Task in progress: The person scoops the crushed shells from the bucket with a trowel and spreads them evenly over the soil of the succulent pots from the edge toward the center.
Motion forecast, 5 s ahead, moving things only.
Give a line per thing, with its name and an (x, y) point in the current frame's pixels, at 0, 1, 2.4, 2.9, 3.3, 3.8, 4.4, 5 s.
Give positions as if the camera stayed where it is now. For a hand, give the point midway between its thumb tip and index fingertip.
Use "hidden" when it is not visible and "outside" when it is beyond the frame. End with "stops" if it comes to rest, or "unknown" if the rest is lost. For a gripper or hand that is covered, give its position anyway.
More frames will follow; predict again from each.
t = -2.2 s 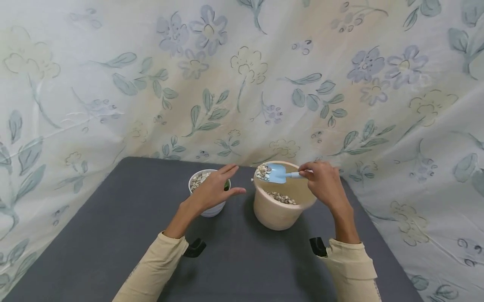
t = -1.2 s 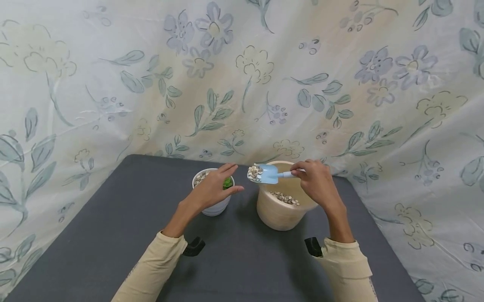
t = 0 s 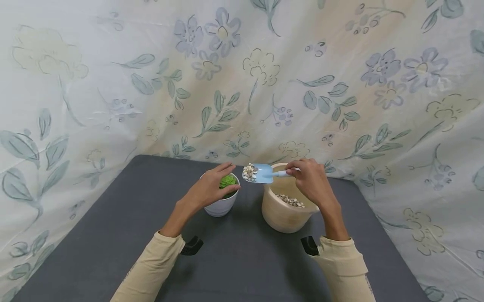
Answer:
light blue trowel: (268, 174) (261, 174) (249, 176) (238, 177) (227, 180) (223, 176) (223, 171) (235, 164)
left hand: (238, 178) (231, 178) (219, 183) (214, 184) (213, 184) (212, 182) stops
right hand: (288, 171) (280, 171) (268, 172) (256, 173) (242, 174) (236, 168) (237, 163) (254, 157)

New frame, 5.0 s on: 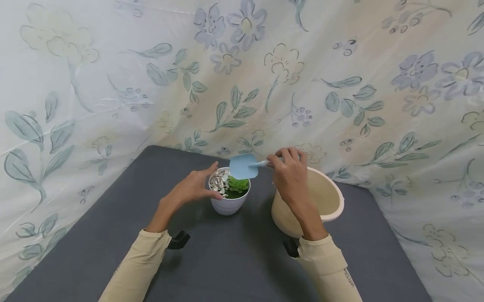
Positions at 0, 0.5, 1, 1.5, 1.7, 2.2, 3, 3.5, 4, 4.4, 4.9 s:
light blue trowel: (250, 165) (299, 176) (326, 188) (313, 190) (309, 196) (300, 199) (308, 190) (320, 186) (321, 183) (313, 181) (293, 178)
left hand: (221, 180) (220, 178) (258, 177) (289, 190) (289, 192) (289, 193) (289, 193) (289, 192) (281, 186) (272, 183) (262, 181)
right hand: (271, 160) (323, 175) (348, 188) (332, 192) (325, 197) (313, 199) (325, 193) (340, 190) (341, 187) (334, 185) (312, 180)

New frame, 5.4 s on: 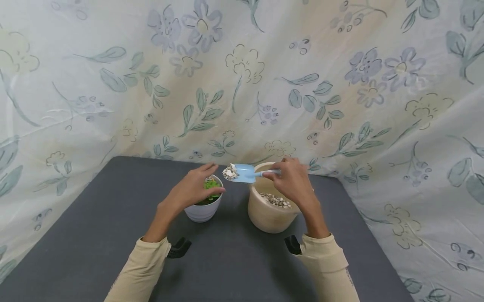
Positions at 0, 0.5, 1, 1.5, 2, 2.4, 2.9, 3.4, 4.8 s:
light blue trowel: (250, 174) (236, 176) (223, 180) (213, 184) (207, 182) (208, 177) (223, 174) (273, 169) (285, 189)
left hand: (222, 179) (207, 181) (199, 188) (198, 190) (195, 188) (195, 189) (194, 189) (194, 188) (259, 190)
right hand: (267, 174) (251, 175) (239, 178) (227, 180) (222, 176) (224, 171) (242, 168) (295, 171) (299, 187)

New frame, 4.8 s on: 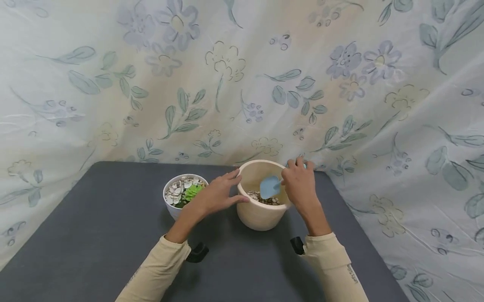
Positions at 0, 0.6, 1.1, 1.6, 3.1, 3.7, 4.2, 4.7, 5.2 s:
light blue trowel: (274, 186) (260, 196) (261, 194) (268, 184) (270, 177) (252, 177) (235, 178) (226, 178) (203, 192)
left hand: (248, 189) (249, 190) (249, 190) (249, 190) (230, 182) (215, 183) (199, 185) (184, 187) (181, 198)
right hand: (287, 183) (272, 195) (273, 195) (281, 184) (288, 177) (270, 177) (253, 177) (242, 176) (220, 185)

